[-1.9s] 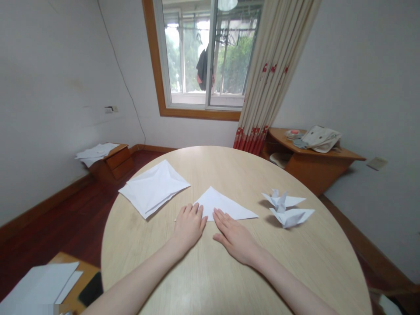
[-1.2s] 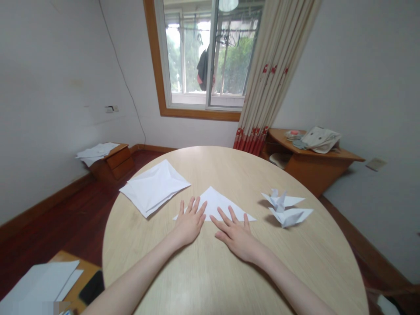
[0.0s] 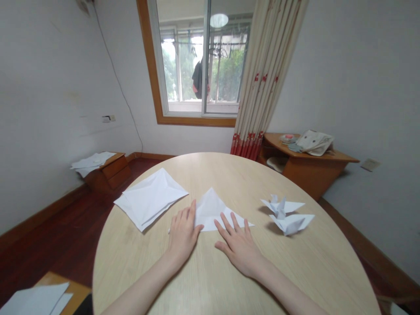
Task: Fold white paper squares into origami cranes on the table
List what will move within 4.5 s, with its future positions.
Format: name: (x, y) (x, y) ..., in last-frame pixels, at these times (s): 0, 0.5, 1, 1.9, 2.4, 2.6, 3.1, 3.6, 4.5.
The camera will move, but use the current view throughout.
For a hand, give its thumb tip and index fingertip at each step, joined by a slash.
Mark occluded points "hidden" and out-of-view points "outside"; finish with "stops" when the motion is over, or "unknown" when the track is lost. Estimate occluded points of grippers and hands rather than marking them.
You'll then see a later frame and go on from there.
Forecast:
white paper square: (211, 214) (211, 207) (206, 208) (211, 217) (213, 224) (212, 225) (214, 219) (212, 218) (215, 226)
left hand: (198, 222)/(196, 199) (192, 214)/(194, 196) (202, 225)/(209, 219) (206, 231)/(207, 222) (208, 235)/(209, 227) (208, 235)/(210, 227) (211, 239)/(215, 233) (210, 236)/(210, 220) (201, 222)/(198, 213)
right hand: (214, 242)/(214, 221) (221, 233)/(216, 212) (237, 228)/(230, 207) unknown

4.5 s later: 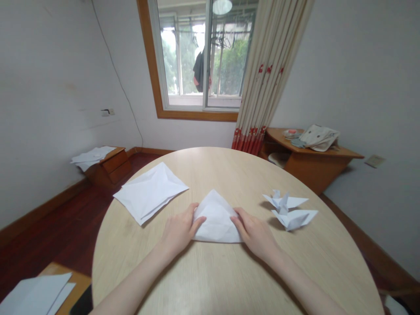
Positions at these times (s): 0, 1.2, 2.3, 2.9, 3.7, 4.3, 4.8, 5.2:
white paper square: (215, 220) (214, 223) (213, 220) (214, 222) (218, 214) stops
left hand: (201, 217)/(198, 207) (212, 230)/(213, 220) (213, 232)/(212, 218) (213, 232)/(210, 218) (212, 230)/(207, 209) (199, 212)/(194, 219) (198, 228)/(193, 231) (196, 217)/(191, 223)
right hand: (234, 217)/(231, 215) (220, 232)/(214, 220) (217, 233)/(216, 213) (220, 233)/(225, 211) (235, 238)/(208, 223) (220, 229)/(211, 218) stops

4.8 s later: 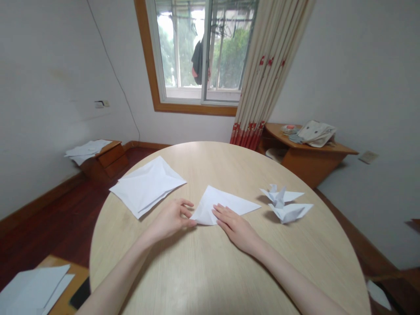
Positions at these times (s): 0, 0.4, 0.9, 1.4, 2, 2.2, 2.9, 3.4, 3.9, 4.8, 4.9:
left hand: (196, 221)/(191, 224) (194, 210)/(189, 216) (201, 218)/(205, 213) (207, 220)/(207, 208) (207, 220)/(203, 202) (208, 221)/(204, 202) (204, 219)/(205, 203) (198, 214)/(208, 203) (195, 208)/(202, 206) (206, 226)/(210, 216) (207, 227)/(210, 213)
right hand: (218, 220)/(209, 211) (218, 220)/(209, 210) (220, 222)/(210, 212) (227, 224)/(210, 215) (222, 220)/(219, 203) (222, 220)/(219, 203) (221, 218)/(222, 197) (222, 217)/(228, 194) (224, 213)/(231, 190) (239, 221)/(218, 213) (239, 222)/(219, 218)

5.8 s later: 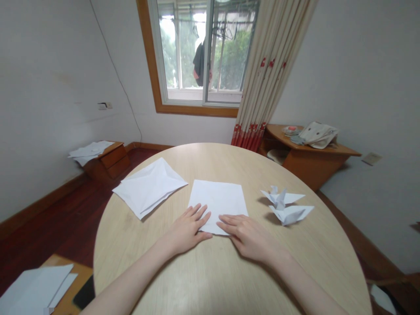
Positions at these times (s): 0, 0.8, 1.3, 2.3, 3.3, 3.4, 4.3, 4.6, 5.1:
white paper square: (218, 206) (217, 205) (218, 204) (219, 206) (216, 209) (215, 210) (213, 211) stops
left hand: (210, 236)/(211, 214) (209, 228)/(206, 225) (207, 222)/(204, 224) (205, 219)/(200, 223) (211, 226)/(208, 231) (212, 228)/(209, 235) (213, 227)/(211, 233) (211, 228)/(210, 233) (210, 231)/(211, 227)
right hand: (232, 234)/(216, 225) (239, 235)/(216, 226) (230, 223)/(233, 226) (237, 204)/(237, 209) (221, 216)/(218, 202) (221, 217)/(218, 201) (221, 218)/(216, 198) stops

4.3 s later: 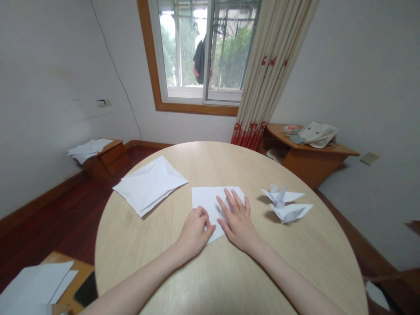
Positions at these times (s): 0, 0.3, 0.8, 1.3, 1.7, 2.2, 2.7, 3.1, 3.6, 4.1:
white paper square: (214, 209) (213, 209) (212, 210) (211, 210) (208, 207) stops
left hand: (213, 225)/(211, 231) (212, 225)/(210, 231) (211, 229)/(212, 225) (216, 234)/(220, 225) (213, 229)/(219, 221) stops
right hand: (222, 216)/(217, 196) (221, 216)/(217, 196) (220, 215)/(219, 194) (220, 210)/(225, 190) (221, 211)/(223, 190) (227, 209)/(225, 194) (227, 215)/(230, 220) (226, 221)/(229, 228) (225, 233)/(227, 240) (227, 243)/(227, 251)

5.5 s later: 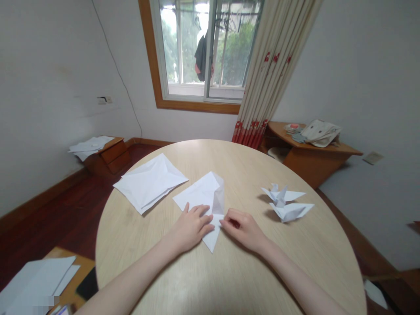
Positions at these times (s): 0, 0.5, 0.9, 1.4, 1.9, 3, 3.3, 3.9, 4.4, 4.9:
white paper square: (206, 203) (209, 202) (210, 202) (215, 199) (215, 202) (207, 208) (203, 218) (202, 233) (198, 238) (196, 242)
left hand: (214, 224)/(214, 220) (218, 234)/(212, 212) (217, 233)/(219, 217) (212, 230)/(222, 222) (210, 236)/(222, 224) (212, 215)/(209, 223) (213, 216)/(209, 225) (215, 212)/(208, 222) (219, 217)/(218, 242) (220, 244)/(213, 242)
right hand: (222, 220)/(230, 230) (226, 215)/(217, 206) (229, 212)/(218, 205) (234, 219)/(224, 221) (231, 222)/(225, 224) (228, 214)/(230, 222) (228, 212)/(230, 220) (222, 221)/(222, 228) (220, 228)/(222, 234) (221, 233)/(224, 230)

